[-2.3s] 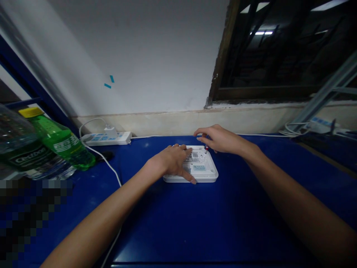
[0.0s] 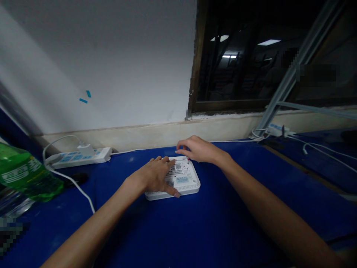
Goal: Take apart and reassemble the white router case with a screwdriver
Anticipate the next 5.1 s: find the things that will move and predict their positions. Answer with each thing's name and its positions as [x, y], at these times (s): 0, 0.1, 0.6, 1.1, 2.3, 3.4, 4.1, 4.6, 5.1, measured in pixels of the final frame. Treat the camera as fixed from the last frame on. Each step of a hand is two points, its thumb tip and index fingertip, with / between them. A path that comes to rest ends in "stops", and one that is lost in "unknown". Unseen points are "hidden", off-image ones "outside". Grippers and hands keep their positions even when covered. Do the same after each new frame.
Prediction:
right hand: [179, 153]/[178, 152] [182, 151]/[175, 149] [186, 152]/[171, 147] [185, 154]/[171, 147] [185, 151]/[173, 146] [180, 152]/[177, 148] [187, 154]/[174, 146] [183, 153]/[176, 146] [181, 151]/[178, 150]

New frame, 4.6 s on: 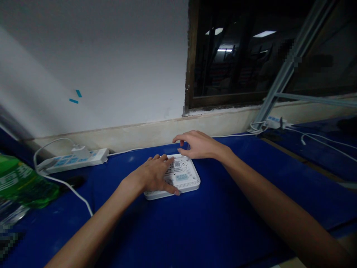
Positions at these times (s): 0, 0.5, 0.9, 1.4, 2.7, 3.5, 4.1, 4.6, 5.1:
small screwdriver with blue and red handle: [186, 147] [185, 146] [186, 146] [186, 147] [186, 148] [193, 139] [213, 135] [220, 135] [199, 145]
tiny screw: hidden hidden hidden hidden hidden [190, 158] [204, 162] [208, 165] hidden
left hand: [182, 196]/[176, 159] [182, 197]/[176, 160] [181, 195]/[176, 160] [181, 196]/[176, 159] [181, 196]/[176, 159] [185, 172]/[181, 156] [203, 163]/[204, 165] [204, 163]/[202, 160] [178, 191]/[181, 159]
right hand: [181, 150]/[174, 144] [179, 148]/[176, 148] [180, 149]/[175, 147] [186, 150]/[174, 145] [188, 154]/[173, 145] [193, 146]/[178, 132] [215, 142]/[198, 128] [222, 142]/[205, 128] [200, 154]/[183, 142]

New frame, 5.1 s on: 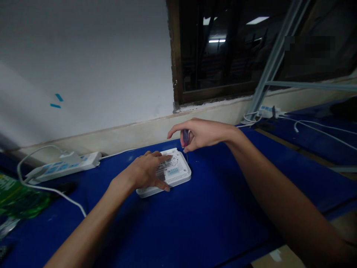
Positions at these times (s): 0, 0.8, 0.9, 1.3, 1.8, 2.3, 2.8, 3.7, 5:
small screwdriver with blue and red handle: [186, 141] [176, 159] [175, 159] [177, 160] [179, 157] [177, 155] [176, 155] [179, 157] [179, 154]
left hand: [168, 190]/[172, 157] [165, 186]/[169, 155] [165, 186]/[168, 154] [165, 186]/[167, 155] [155, 187]/[161, 155] stops
right hand: [187, 151]/[170, 140] [167, 158]/[169, 160] [171, 159]/[159, 156] [170, 156]/[160, 157] [168, 156]/[179, 156] [169, 163]/[174, 160] [166, 161]/[169, 159] [173, 161]/[164, 157] [174, 156]/[163, 156]

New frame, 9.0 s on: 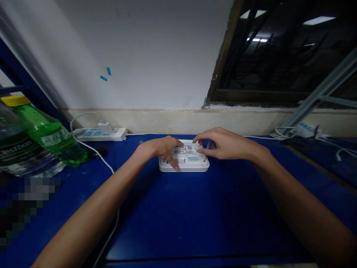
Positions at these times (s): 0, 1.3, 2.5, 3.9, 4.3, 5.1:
small screwdriver with blue and red handle: [209, 147] [209, 147] [210, 147] [213, 147] [224, 137] [251, 143]
tiny screw: hidden hidden hidden [208, 159] [212, 152] hidden
left hand: [178, 172]/[185, 146] [178, 172]/[185, 146] [179, 172]/[185, 146] [180, 170]/[186, 145] [211, 164]/[211, 151] [215, 154]/[216, 159]
right hand: [200, 151]/[193, 145] [201, 152]/[194, 147] [205, 150]/[192, 146] [212, 152]/[198, 144] [221, 144]/[207, 133] [244, 144]/[241, 138]

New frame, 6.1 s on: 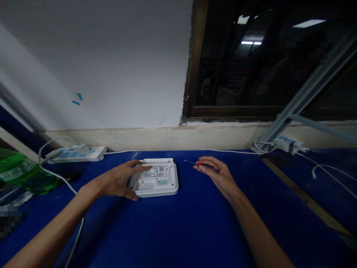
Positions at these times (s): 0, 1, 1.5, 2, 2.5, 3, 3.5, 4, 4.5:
white router: [155, 178] [160, 172] stops
small screwdriver with blue and red handle: [201, 165] [182, 175] [171, 174] [168, 178] [165, 181] [170, 181] [167, 181] [170, 177] [168, 177]
left hand: [138, 199]/[151, 166] [161, 198]/[168, 168] [163, 200]/[167, 168] [158, 199]/[165, 170] [156, 199]/[163, 166] stops
right hand: [200, 167]/[200, 160] [177, 178]/[170, 170] [171, 176]/[163, 178] [160, 173]/[159, 172] [167, 178]/[153, 168] [166, 179]/[154, 166] [165, 180]/[149, 170] [167, 177]/[151, 165] [163, 179]/[150, 168]

